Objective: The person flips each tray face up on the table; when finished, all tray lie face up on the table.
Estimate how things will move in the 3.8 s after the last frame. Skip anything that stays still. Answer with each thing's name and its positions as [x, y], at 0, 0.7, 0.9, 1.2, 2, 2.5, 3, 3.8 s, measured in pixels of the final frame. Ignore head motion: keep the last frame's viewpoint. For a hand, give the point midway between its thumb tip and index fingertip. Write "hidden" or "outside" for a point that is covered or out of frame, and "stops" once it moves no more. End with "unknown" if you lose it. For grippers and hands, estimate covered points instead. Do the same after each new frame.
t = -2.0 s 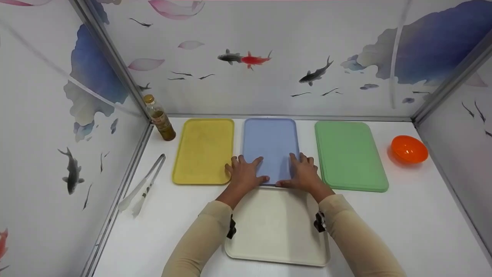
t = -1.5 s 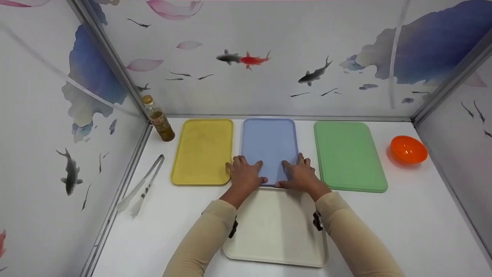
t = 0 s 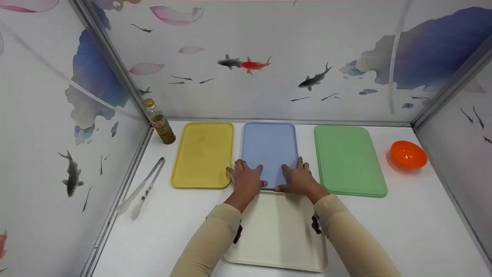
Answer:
green tray: [350, 160] [350, 160] [350, 160] [350, 160] [350, 160] [349, 159] [344, 155] [340, 143]
left hand: [268, 174] [268, 174] [268, 173] [271, 170] [335, 179] [342, 182] [342, 177] [343, 163]
right hand: [283, 177] [283, 177] [284, 177] [302, 170] [363, 177] [365, 178] [365, 174] [356, 168]

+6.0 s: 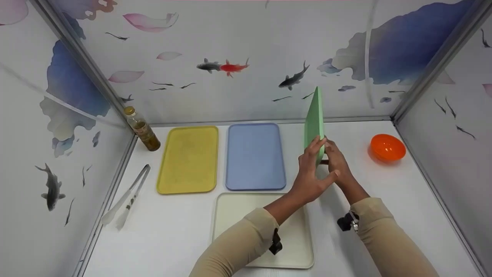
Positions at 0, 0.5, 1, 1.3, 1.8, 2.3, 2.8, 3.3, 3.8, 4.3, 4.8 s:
green tray: [314, 127] [314, 126] [316, 125] [317, 127] [315, 128] [313, 127] [312, 129] [311, 135] [311, 147] [316, 153] [315, 156]
left hand: [335, 156] [318, 148] [321, 149] [319, 154] [319, 154] [319, 153] [318, 156] [312, 156] [304, 155] [307, 159] [307, 163]
right hand: [325, 137] [322, 130] [324, 131] [325, 130] [332, 130] [340, 128] [335, 134] [326, 155] [331, 164] [336, 171] [335, 171]

